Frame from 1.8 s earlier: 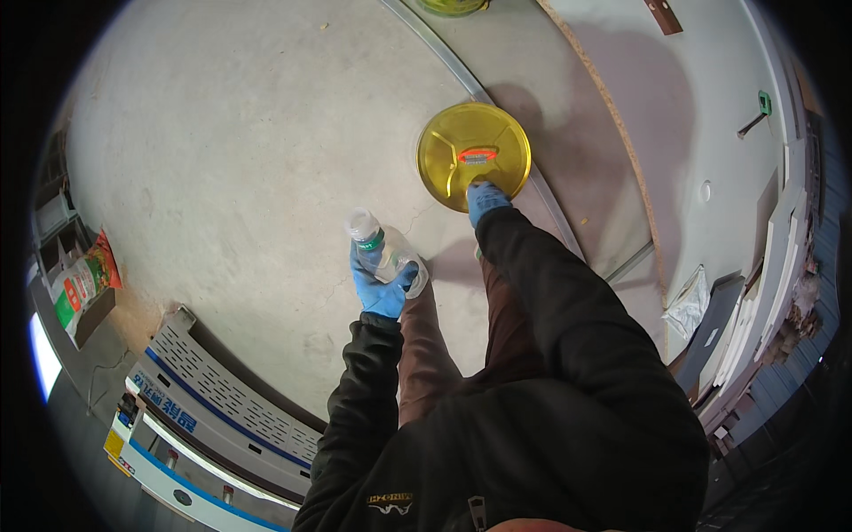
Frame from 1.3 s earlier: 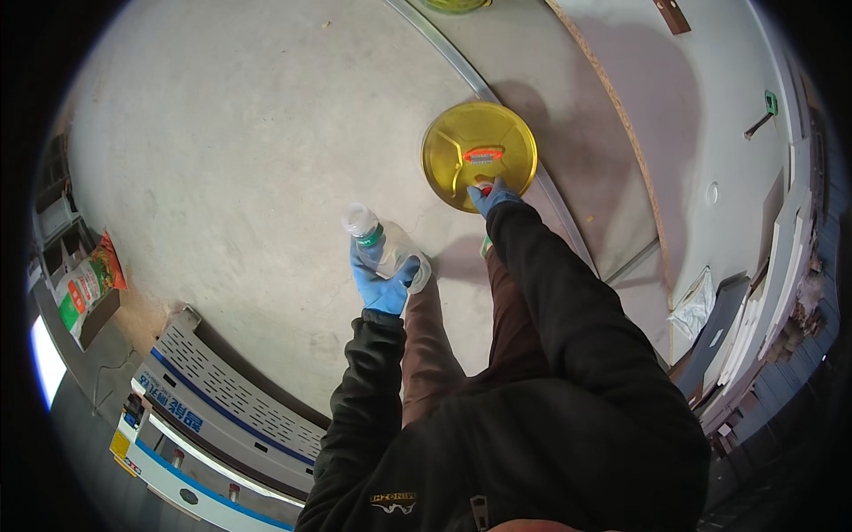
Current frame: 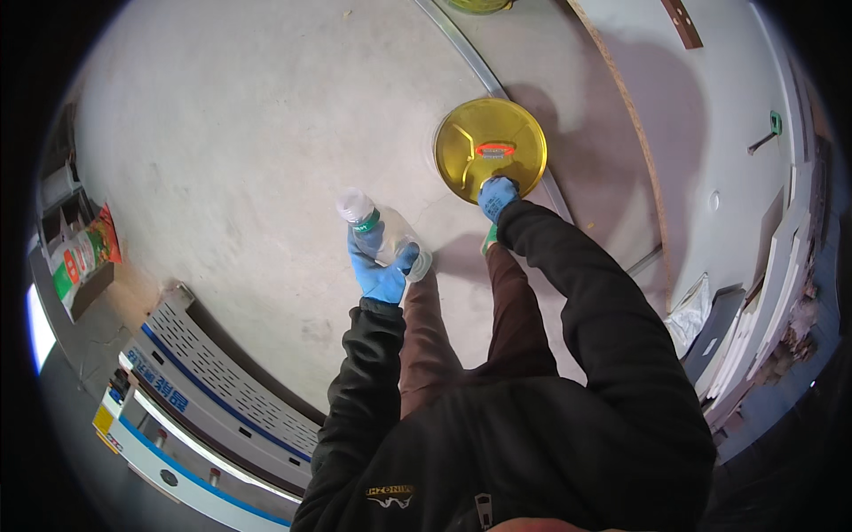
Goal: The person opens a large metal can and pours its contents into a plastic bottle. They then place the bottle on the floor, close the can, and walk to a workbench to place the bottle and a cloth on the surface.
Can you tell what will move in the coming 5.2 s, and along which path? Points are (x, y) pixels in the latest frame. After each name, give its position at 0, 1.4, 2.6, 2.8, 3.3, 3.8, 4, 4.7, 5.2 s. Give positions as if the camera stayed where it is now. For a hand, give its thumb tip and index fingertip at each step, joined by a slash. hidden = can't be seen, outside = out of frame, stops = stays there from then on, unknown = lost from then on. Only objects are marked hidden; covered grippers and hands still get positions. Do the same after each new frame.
large purple metal can with gold lid: (490, 150) (490, 150) (490, 150) (490, 150) (479, 144) (474, 155) (476, 164) (479, 172) (480, 172)
clear plastic bottle: (383, 238) (391, 244) (381, 215) (382, 193) (377, 173) (367, 195) (368, 192) (372, 182) (372, 182)
left hand: (413, 249)/(367, 220) (418, 258)/(369, 222) (400, 224)/(366, 202) (403, 202)/(370, 182) (388, 181)/(367, 161) (357, 195)/(360, 183) (374, 198)/(350, 189) (375, 206)/(347, 201) (442, 215)/(423, 185)
right hand: (490, 198)/(495, 194) (662, 139)/(692, 134) (467, 160)/(466, 155) (541, 122)/(545, 110) (483, 148)/(498, 149) (472, 144)/(488, 159) (472, 152)/(486, 170) (475, 165)/(486, 180) (475, 162)/(483, 178)

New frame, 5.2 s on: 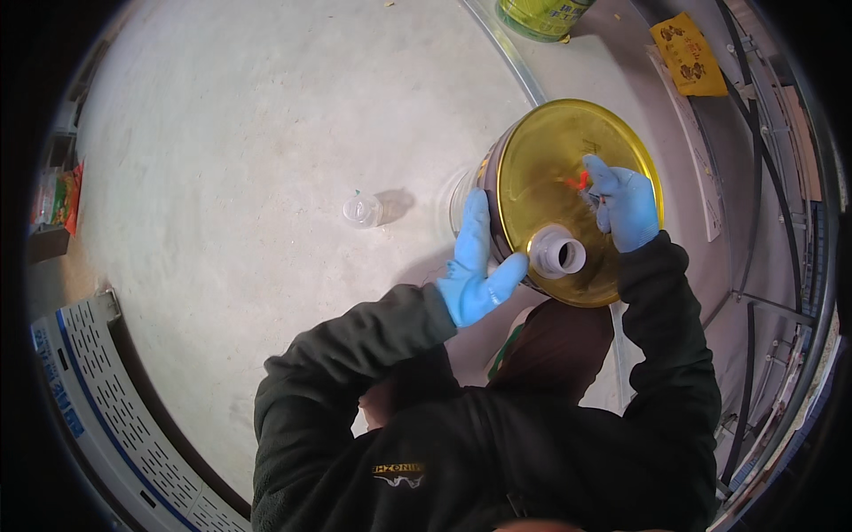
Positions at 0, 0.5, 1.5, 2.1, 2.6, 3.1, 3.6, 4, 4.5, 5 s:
large purple metal can with gold lid: (559, 202) (502, 180) (486, 194) (509, 338) (506, 434) (339, 379) (334, 369) (340, 366) (347, 365) (349, 363)
left hand: (504, 258)/(472, 193) (410, 105)/(432, 92) (430, 281)/(458, 282) (409, 366)/(435, 362) (354, 457)/(378, 428) (262, 447)/(286, 427) (262, 444)/(286, 429) (268, 441)/(294, 431) (266, 442)/(293, 442) (272, 449)/(299, 447)
right hand: (589, 157)/(595, 194) (504, 119)/(498, 149) (528, 204)/(535, 202) (584, 463)/(606, 431) unknown

